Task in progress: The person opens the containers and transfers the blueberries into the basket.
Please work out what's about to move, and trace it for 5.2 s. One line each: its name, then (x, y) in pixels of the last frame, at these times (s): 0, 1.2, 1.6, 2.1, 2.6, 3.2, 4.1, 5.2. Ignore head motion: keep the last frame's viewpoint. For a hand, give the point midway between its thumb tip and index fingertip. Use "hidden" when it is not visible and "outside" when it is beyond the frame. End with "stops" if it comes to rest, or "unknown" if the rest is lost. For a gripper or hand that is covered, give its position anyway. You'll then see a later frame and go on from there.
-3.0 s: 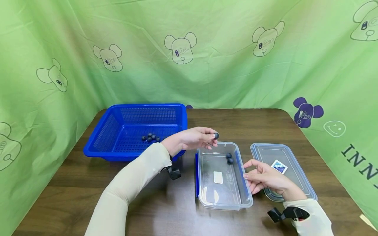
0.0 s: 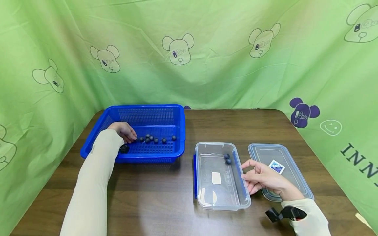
blueberry: (228, 161) (228, 161) (228, 161) (228, 161) (228, 161) (228, 161) (232, 169) (223, 144)
left hand: (147, 138) (169, 113) (190, 122) (212, 138) (226, 157) (237, 163) (244, 172) (233, 145)

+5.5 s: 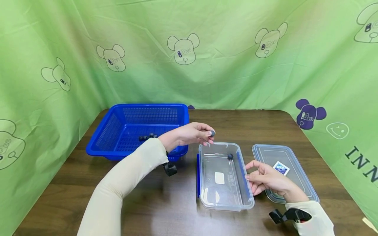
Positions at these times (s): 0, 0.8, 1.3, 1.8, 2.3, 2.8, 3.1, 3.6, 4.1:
blueberry: (212, 134) (167, 115) (144, 113) (138, 129) (137, 139) stops
left hand: (223, 135) (177, 116) (153, 113) (148, 128) (146, 138) (147, 128) (153, 117) (172, 115) (195, 125)

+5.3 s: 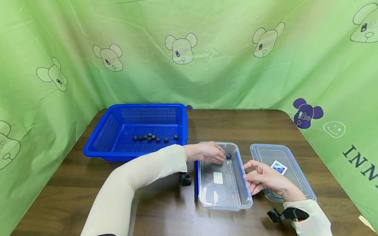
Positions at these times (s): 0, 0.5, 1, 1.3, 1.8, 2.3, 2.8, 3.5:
blueberry: (229, 156) (230, 156) (233, 162) (234, 162) (234, 155) (215, 137) (185, 127) (145, 118)
left hand: (235, 156) (241, 161) (244, 163) (244, 163) (244, 157) (226, 138) (194, 129) (157, 120)

